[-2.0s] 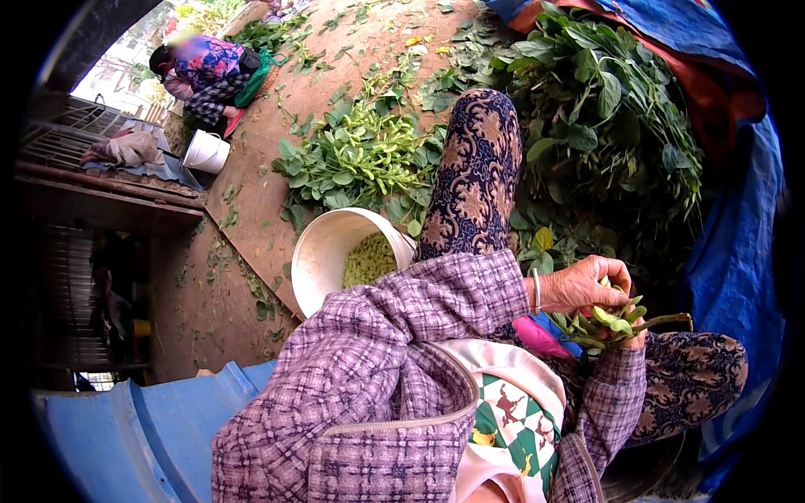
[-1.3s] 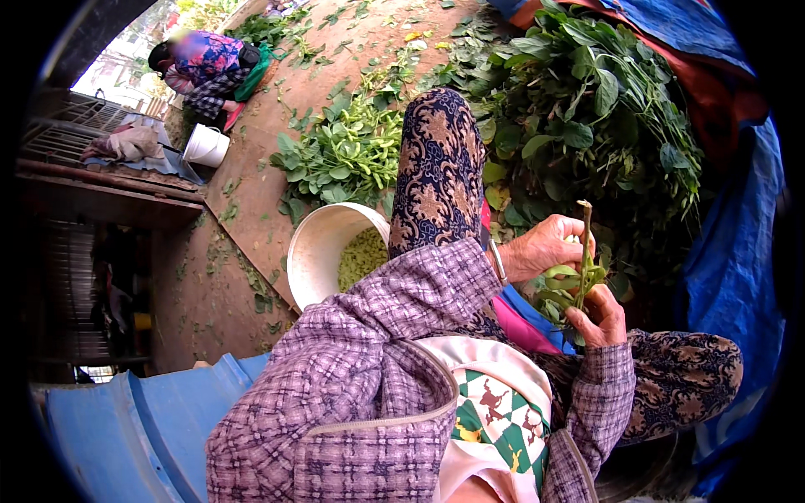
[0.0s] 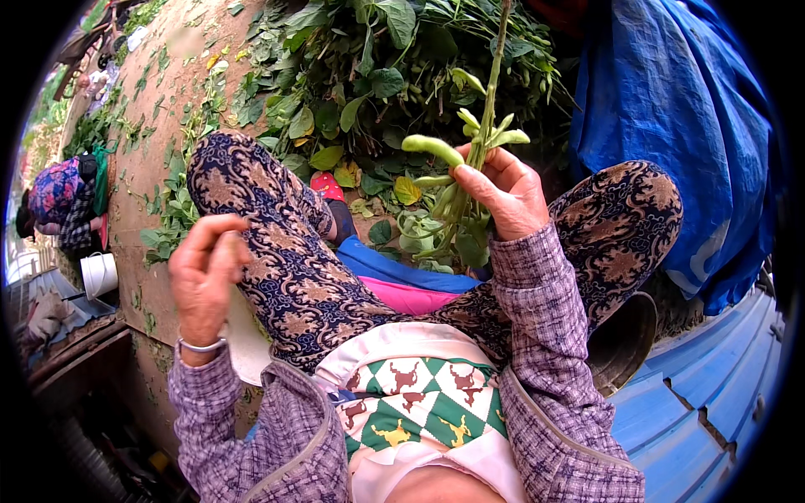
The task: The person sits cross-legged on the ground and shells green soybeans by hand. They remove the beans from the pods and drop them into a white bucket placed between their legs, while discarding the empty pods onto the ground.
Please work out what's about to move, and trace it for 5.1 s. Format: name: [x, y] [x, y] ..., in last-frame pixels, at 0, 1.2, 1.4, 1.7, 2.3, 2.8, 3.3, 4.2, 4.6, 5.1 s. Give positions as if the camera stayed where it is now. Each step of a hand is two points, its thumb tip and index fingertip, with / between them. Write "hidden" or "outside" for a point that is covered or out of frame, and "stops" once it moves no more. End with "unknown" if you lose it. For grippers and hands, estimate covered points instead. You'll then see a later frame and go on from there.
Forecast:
soybean stalk with green pods and leaves: [473, 157] [494, 136] [498, 143] [509, 138] [497, 146] [495, 147] [509, 154] [487, 165] [469, 168] [489, 154]
left hand: [237, 239]/[246, 228] [459, 136]/[469, 139] [466, 136]/[473, 135] [473, 141]/[486, 136] [479, 139]/[474, 146] [473, 136]/[473, 142] [493, 151]/[491, 152] [470, 170]/[465, 162] [431, 155]/[447, 153] [457, 153]/[457, 161]
right hand: [458, 171]/[457, 150] [478, 164]/[479, 136] [482, 164]/[483, 135] [489, 166]/[483, 140] [482, 157]/[482, 141] [485, 153]/[483, 134] [503, 157]/[488, 137] [487, 169]/[482, 165] [469, 178]/[465, 167] [492, 147]/[481, 131]

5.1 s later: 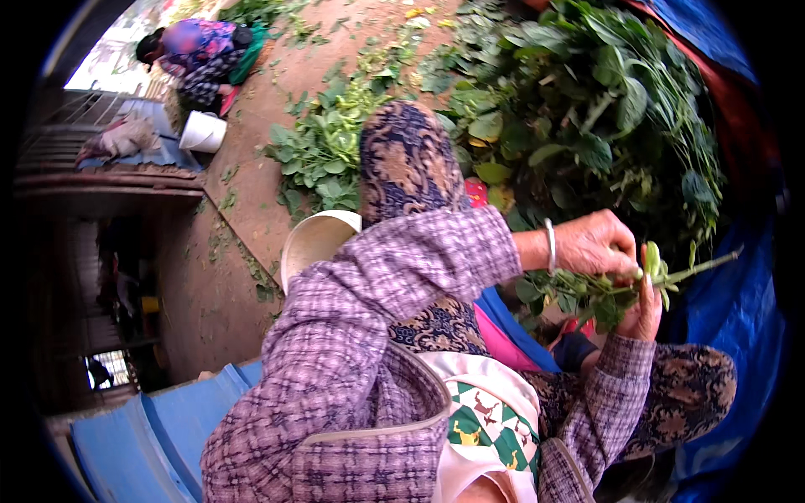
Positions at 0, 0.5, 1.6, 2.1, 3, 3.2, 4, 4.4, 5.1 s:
soybean stalk with green pods and leaves: [646, 279] [645, 277] [638, 285] [648, 279] [648, 283] [642, 279] [654, 287] [662, 294] [652, 299]
left hand: [633, 270]/[627, 273] [631, 252]/[628, 259] [625, 262]/[631, 268] [631, 264]/[636, 270] [640, 266]/[636, 268] [623, 255]/[621, 254] [640, 269]/[642, 270] [653, 277]/[656, 278] [647, 286]/[652, 287]
right hand: [648, 272]/[646, 249] [631, 272]/[628, 248] [629, 271]/[633, 249] [637, 268]/[639, 244] [632, 270]/[630, 246] [627, 269]/[625, 248] [639, 274]/[647, 250] [651, 279]/[659, 254] [654, 288]/[654, 261]

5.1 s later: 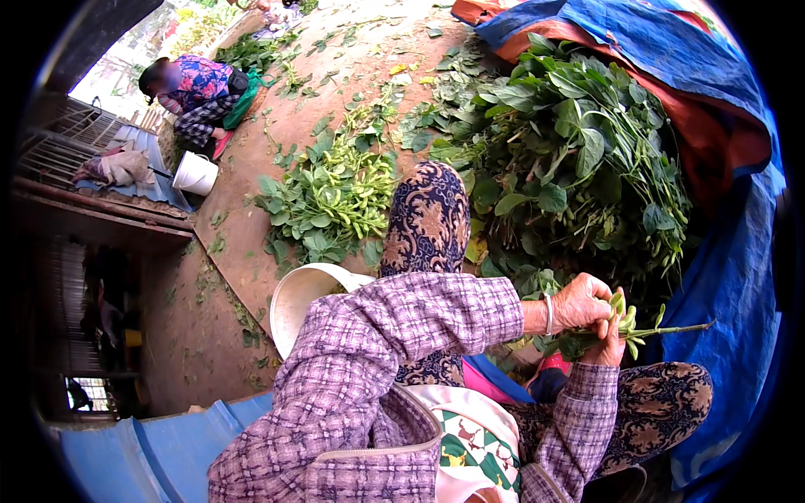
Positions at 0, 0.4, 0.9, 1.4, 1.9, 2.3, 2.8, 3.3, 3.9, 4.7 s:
soybean stalk with green pods and leaves: [616, 326] [614, 326] [611, 312] [592, 311] [598, 298] [603, 302] [607, 304] [600, 298] [596, 299] [605, 299]
left hand: [609, 315]/[614, 315] [608, 313]/[610, 316] [602, 306]/[605, 304] [594, 288]/[592, 285] [593, 274]/[595, 277] [574, 333]/[586, 324] [592, 329]/[610, 316] [570, 329]/[576, 321] [569, 286]/[564, 279] [577, 319]/[591, 305]
right hand: [618, 316]/[619, 292] [617, 313]/[615, 291] [614, 304]/[599, 290] [582, 339]/[570, 299] [604, 314]/[601, 283] [628, 305]/[608, 281] [623, 302]/[603, 285] [612, 297]/[595, 283] [592, 313]/[603, 282] [598, 299]/[600, 287]

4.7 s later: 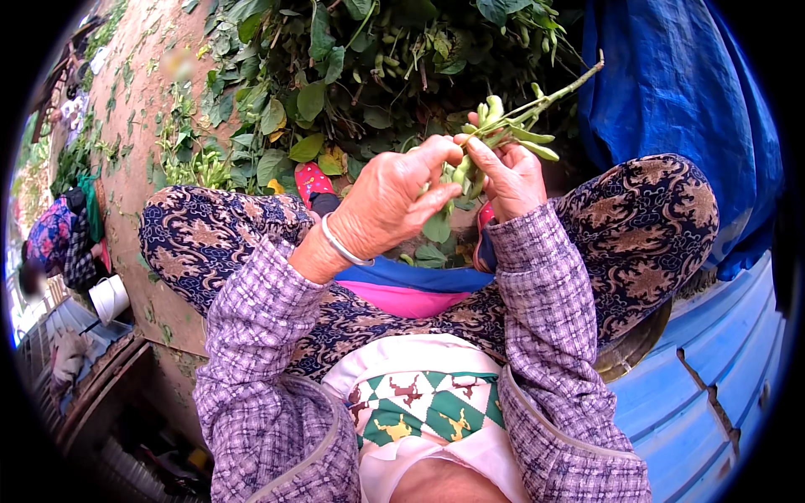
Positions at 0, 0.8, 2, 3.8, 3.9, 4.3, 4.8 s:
soybean stalk with green pods and leaves: [482, 136] [484, 139] [472, 148] [450, 158] [450, 159] [473, 150] [480, 135]
left hand: [453, 188]/[460, 158] [456, 201]/[466, 189] [429, 166]/[446, 147] [435, 150]/[431, 154] [434, 149]/[433, 153] [465, 191]/[468, 183] [458, 184]/[456, 169]
right hand: [474, 139]/[471, 121] [476, 146]/[471, 127] [460, 155]/[457, 117] [463, 149]/[428, 157] [465, 147]/[429, 156] [504, 125]/[455, 132] [493, 134]/[473, 129]

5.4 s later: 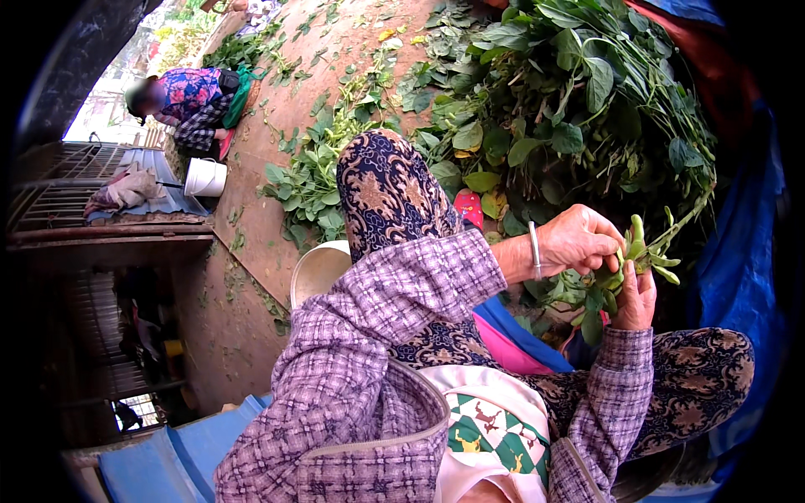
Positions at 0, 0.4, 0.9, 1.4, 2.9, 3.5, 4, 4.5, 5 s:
left hand: [620, 246]/[623, 253] [619, 249]/[624, 255] [620, 250]/[626, 251] [628, 251]/[618, 254] [600, 230]/[607, 229] [599, 299]/[612, 282] [609, 254]/[613, 254] [609, 244]/[615, 244] [613, 251]/[615, 250]
right hand: [627, 263]/[633, 236] [628, 260]/[639, 233] [630, 260]/[629, 229] [630, 257]/[630, 230] [639, 258]/[620, 238] [643, 261]/[628, 243] [626, 257]/[617, 242] [621, 262]/[630, 236] [616, 266]/[624, 241]

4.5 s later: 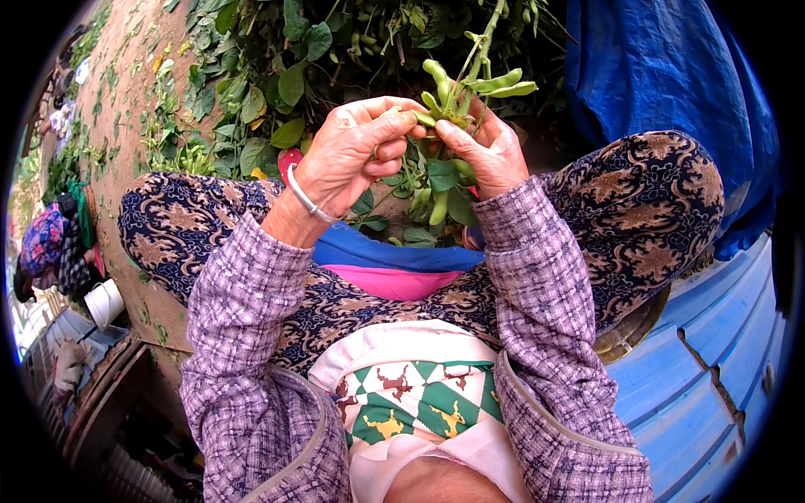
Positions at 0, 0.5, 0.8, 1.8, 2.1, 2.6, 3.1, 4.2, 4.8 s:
soybean stalk with green pods and leaves: [453, 116] [452, 127] [450, 125] [441, 131] [437, 136] [457, 125] [469, 126] stops
left hand: [409, 114]/[423, 108] [419, 118]/[427, 114] [420, 120]/[430, 118] [424, 115]/[421, 117] [418, 121]/[422, 123] [393, 103]/[402, 102] [419, 137]/[416, 138] [420, 125]/[438, 123] [421, 124]/[438, 125]
right hand: [442, 123]/[445, 88] [440, 131]/[443, 98] [439, 127]/[435, 106] [411, 161]/[411, 152] [411, 154]/[408, 156] [450, 123]/[438, 119] [461, 115]/[454, 111] [445, 147]/[446, 113] [453, 142]/[446, 107]

